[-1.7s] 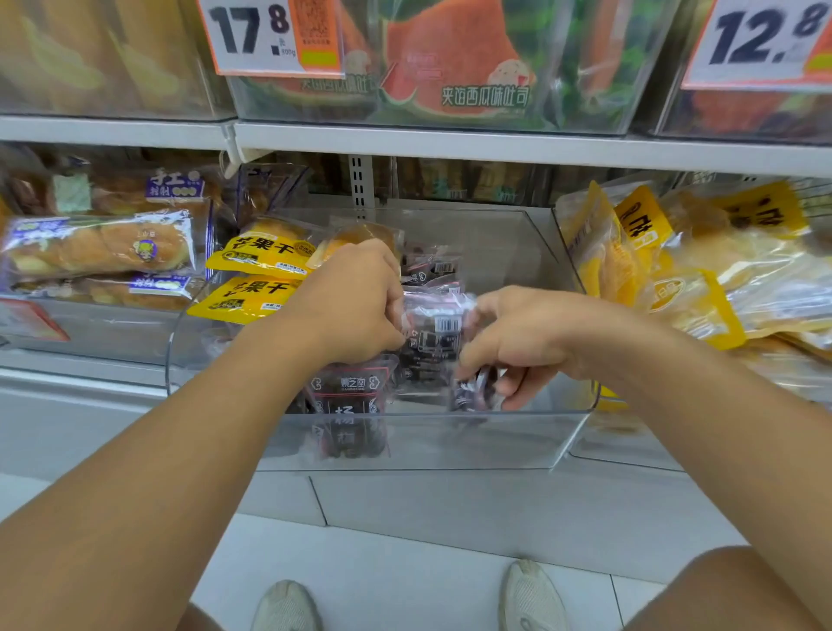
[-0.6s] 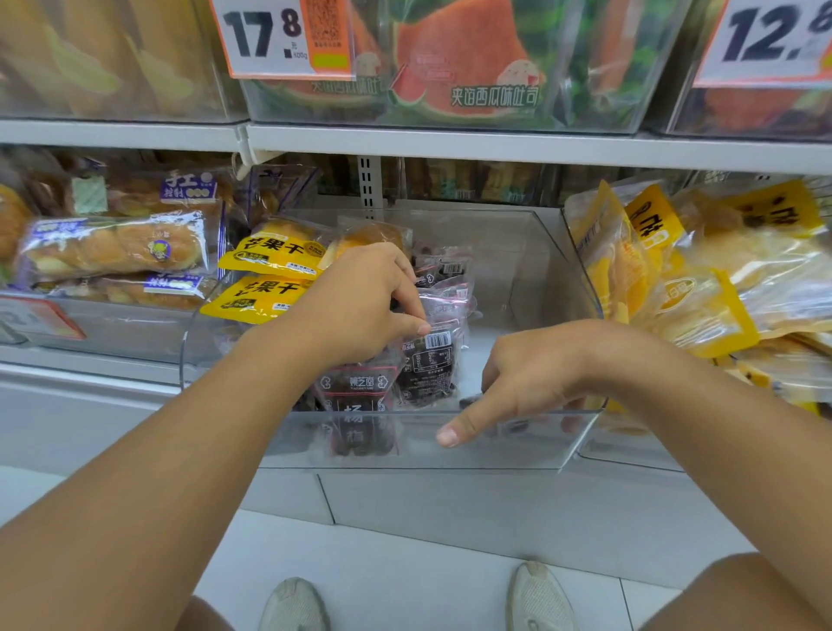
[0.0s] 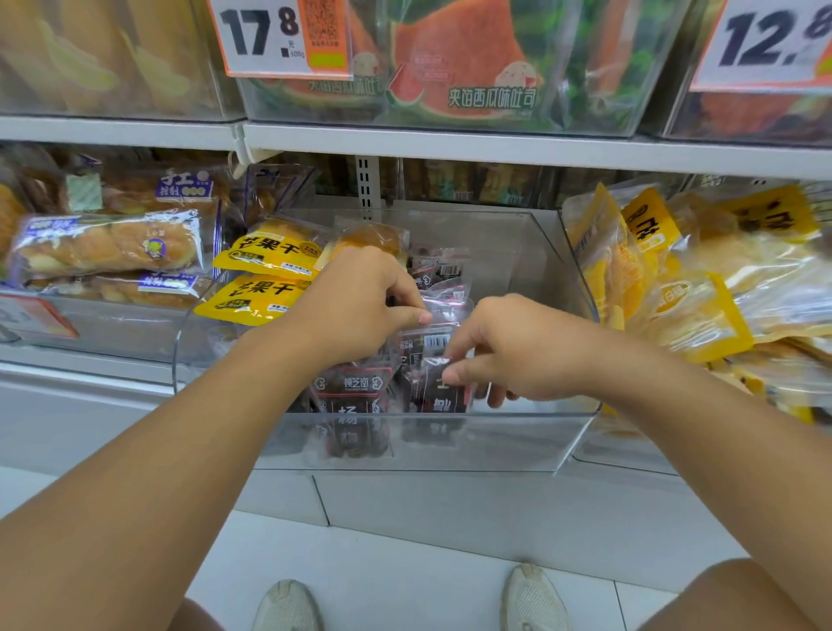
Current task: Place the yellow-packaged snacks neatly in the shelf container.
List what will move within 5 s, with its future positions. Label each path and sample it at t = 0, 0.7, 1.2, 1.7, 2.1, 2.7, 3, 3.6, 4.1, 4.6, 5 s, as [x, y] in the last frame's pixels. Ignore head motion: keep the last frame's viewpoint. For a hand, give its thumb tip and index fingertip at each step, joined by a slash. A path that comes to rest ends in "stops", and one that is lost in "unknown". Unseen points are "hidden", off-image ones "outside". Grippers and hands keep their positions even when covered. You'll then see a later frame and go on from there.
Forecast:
bunch of yellow dried mango packets: [640, 271] [640, 271] [640, 271] [640, 271] [640, 271] [640, 271] [640, 271] [644, 281] [673, 283] [664, 258] [673, 263]
left hand: [434, 313]/[424, 321] [456, 370]/[411, 264] [454, 372]/[424, 269] [446, 361]/[426, 264] [432, 366]/[435, 266] [433, 373]/[426, 283] [486, 365]/[483, 261] [633, 320]/[611, 261] [697, 408]/[673, 221] [656, 324]/[695, 203] [673, 335]/[694, 208]
right hand: [440, 376]/[458, 386] [411, 258]/[417, 261] [454, 276]/[452, 279] [476, 212]/[461, 268] [485, 208]/[476, 257] [456, 223]/[432, 287] [455, 260]/[480, 238] [604, 271]/[655, 287] [654, 248]/[674, 244] [690, 219]/[673, 219] [678, 235]/[650, 239]

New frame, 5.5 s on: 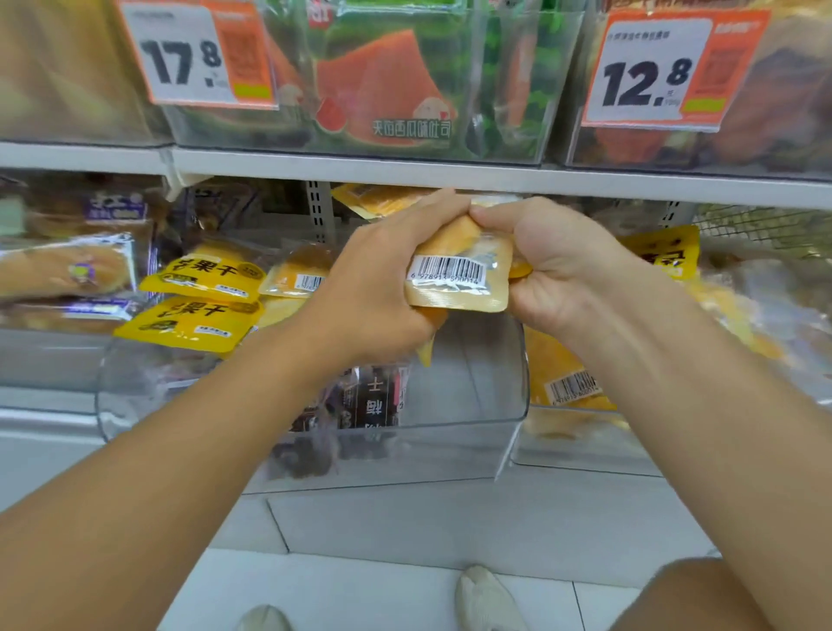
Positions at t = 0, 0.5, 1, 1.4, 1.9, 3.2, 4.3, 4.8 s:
bunch of yellow dried mango packets: [449, 258] [310, 281] [294, 291] [302, 292] [308, 295] [390, 313] stops
yellow dried mango pouch: hidden [558, 321] [558, 321] [558, 321] [558, 321] [649, 310] [625, 290] [651, 267]
left hand: [449, 305]/[463, 201] [307, 334]/[309, 233] [315, 353]/[281, 247] [302, 333]/[287, 255] [327, 329]/[305, 249] [619, 366]/[610, 284] [543, 304]/[547, 232] [622, 327]/[600, 203]
right hand: [465, 217]/[442, 213] [310, 246]/[325, 259] [319, 248]/[372, 273] [328, 234]/[351, 267] [341, 235]/[378, 264] [658, 346]/[628, 270] [667, 246]/[643, 239] [693, 248]/[663, 236]

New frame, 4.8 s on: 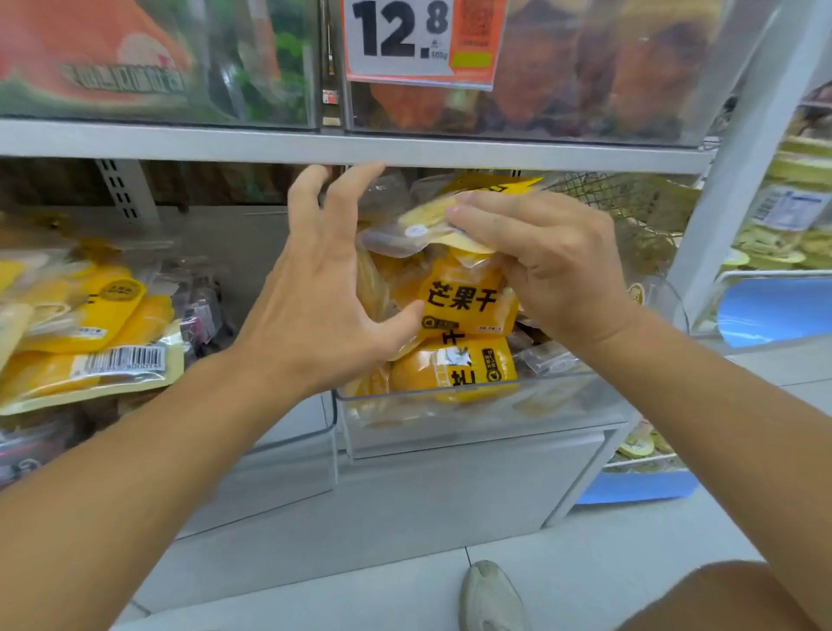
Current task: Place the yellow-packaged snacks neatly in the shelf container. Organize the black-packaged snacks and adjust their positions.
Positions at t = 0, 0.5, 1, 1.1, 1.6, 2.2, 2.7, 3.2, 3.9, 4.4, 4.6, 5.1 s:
yellow dried mango pouch: [449, 241] [452, 323] [459, 328] [456, 327] [452, 324] [452, 317] [428, 326] [427, 326] [455, 314] [401, 321] stops
black snack packet: hidden hidden hidden hidden hidden hidden [501, 344] [555, 311] [664, 239] [505, 198] [259, 229] [81, 416]
black snack packet: hidden hidden [518, 338] [518, 338] [518, 338] [505, 340] [479, 340] [514, 311] [553, 257] [393, 213] [152, 246] outside
left hand: [424, 308]/[383, 172] [434, 307]/[430, 200] [525, 357]/[492, 276] [510, 356]/[506, 265] [477, 342]/[509, 278] [522, 355]/[487, 334] [463, 338]/[481, 311] [478, 335]/[485, 303] [521, 325]/[487, 219] [409, 282]/[400, 197] [178, 255]/[191, 210] outside
right hand: [485, 217]/[458, 206] [561, 310]/[558, 255] [569, 255]/[563, 252] [574, 267]/[570, 257] [523, 352]/[509, 293] [494, 369]/[477, 325] [475, 365]/[476, 327] [524, 333]/[525, 326] [660, 221]/[629, 216] [515, 186]/[461, 174] [274, 226]/[239, 180] [141, 419]/[122, 369]

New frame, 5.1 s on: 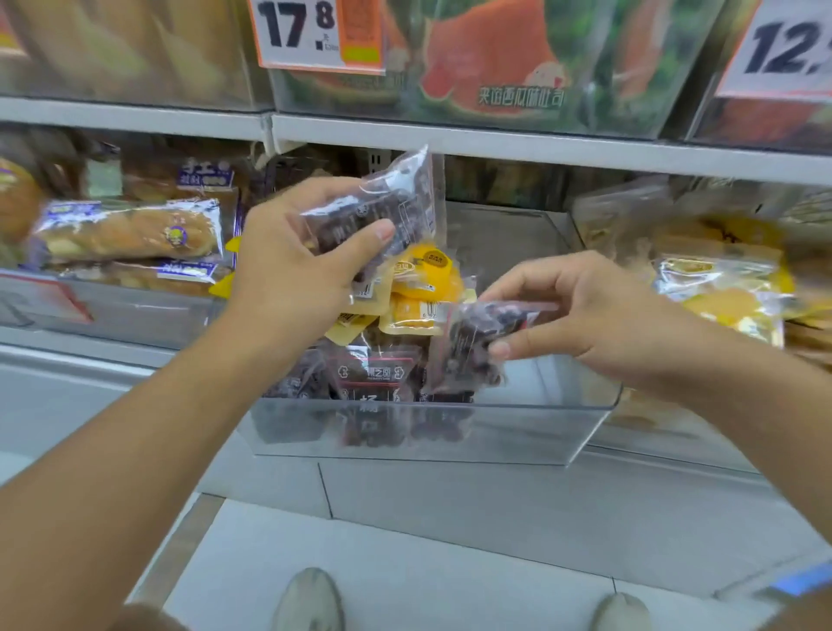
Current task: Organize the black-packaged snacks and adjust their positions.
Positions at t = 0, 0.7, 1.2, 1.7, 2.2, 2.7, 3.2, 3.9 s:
yellow dried mango pouch: [715, 306] [715, 306] [715, 306] [715, 306] [715, 306] [715, 306] [715, 306] [759, 336]
black snack packet: [474, 345] [451, 395] [470, 390] [470, 390] [470, 390] [470, 390] [470, 390] hidden
black snack packet: [374, 219] [440, 233] [518, 230] [519, 248] [495, 280] [495, 289] [513, 271] [513, 271]
left hand: [387, 223]/[382, 187] [446, 241]/[439, 209] [532, 238]/[519, 218] [536, 329]/[486, 268] [511, 334]/[488, 274] [551, 300]/[527, 284] [780, 378]/[724, 266] [782, 352]/[802, 259]
right hand: [494, 358]/[481, 318] [432, 377]/[482, 396] [556, 261]/[537, 224] [523, 253]/[542, 233] [502, 245]/[509, 235] [530, 264]/[521, 251] outside outside

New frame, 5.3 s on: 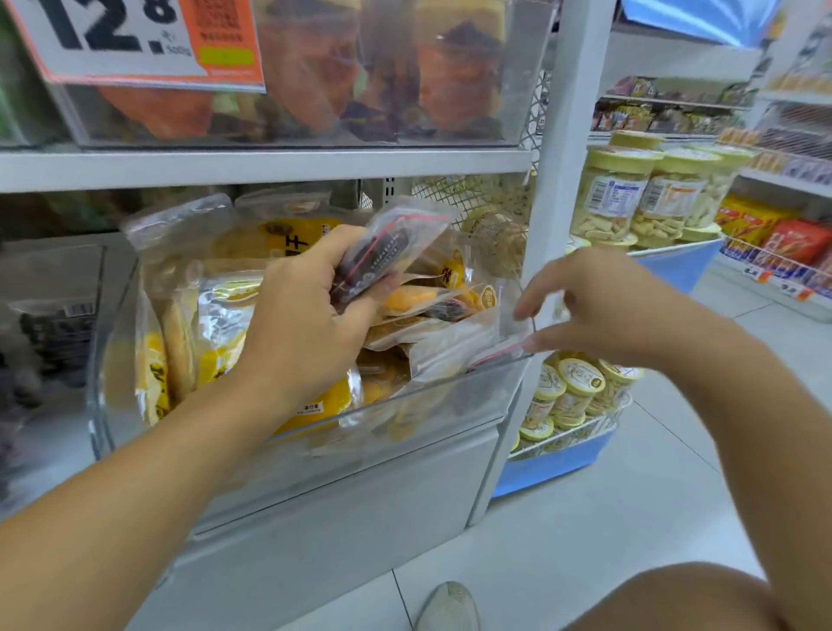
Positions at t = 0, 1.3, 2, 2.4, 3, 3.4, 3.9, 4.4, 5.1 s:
black snack packet: [386, 250] [309, 187] [368, 246] [291, 191] [315, 220] [317, 217] [312, 223] [313, 220] outside
black snack packet: [501, 351] [369, 242] [399, 275] [348, 238] [355, 288] [356, 254] [353, 244] [359, 237] outside
black snack packet: hidden hidden hidden [423, 299] [414, 258] [378, 274] [374, 278] [377, 268] outside
black snack packet: hidden hidden hidden hidden hidden hidden hidden [552, 205] outside
left hand: [393, 276]/[392, 251] [344, 183]/[370, 204] [397, 307]/[381, 227] [364, 263]/[295, 182] [342, 235]/[305, 181] [385, 325]/[323, 197] [383, 331]/[308, 188] [388, 318]/[307, 179] outside
right hand: [516, 346]/[512, 319] [396, 194]/[396, 214] [479, 331]/[440, 254] [474, 283]/[470, 288] [454, 165]/[441, 174] [454, 158]/[453, 181] [501, 347]/[504, 357] [625, 136]/[610, 155] outside

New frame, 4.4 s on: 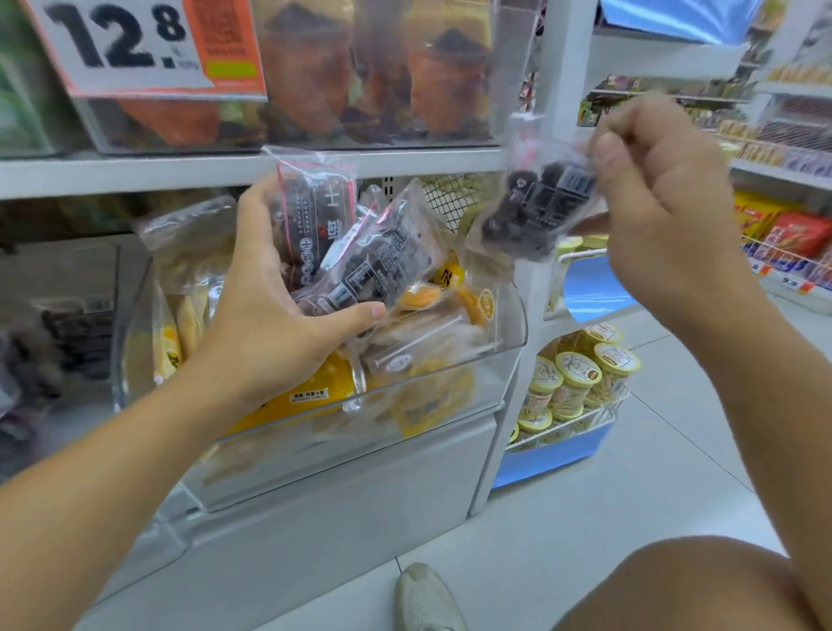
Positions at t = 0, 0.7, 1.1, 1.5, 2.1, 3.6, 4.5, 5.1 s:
black snack packet: [315, 219] outside outside outside outside outside outside outside
black snack packet: [358, 234] outside outside outside outside outside outside outside
black snack packet: [374, 263] outside outside outside outside [55, 365] [80, 362] outside
black snack packet: [536, 202] outside [72, 412] [93, 430] [90, 370] hidden hidden hidden
left hand: [385, 309]/[308, 181] outside outside outside outside outside outside outside
right hand: [600, 137]/[586, 155] outside [91, 319]/[59, 333] [70, 428]/[96, 364] [74, 332]/[71, 304] [55, 357]/outside [76, 345]/[63, 283] outside

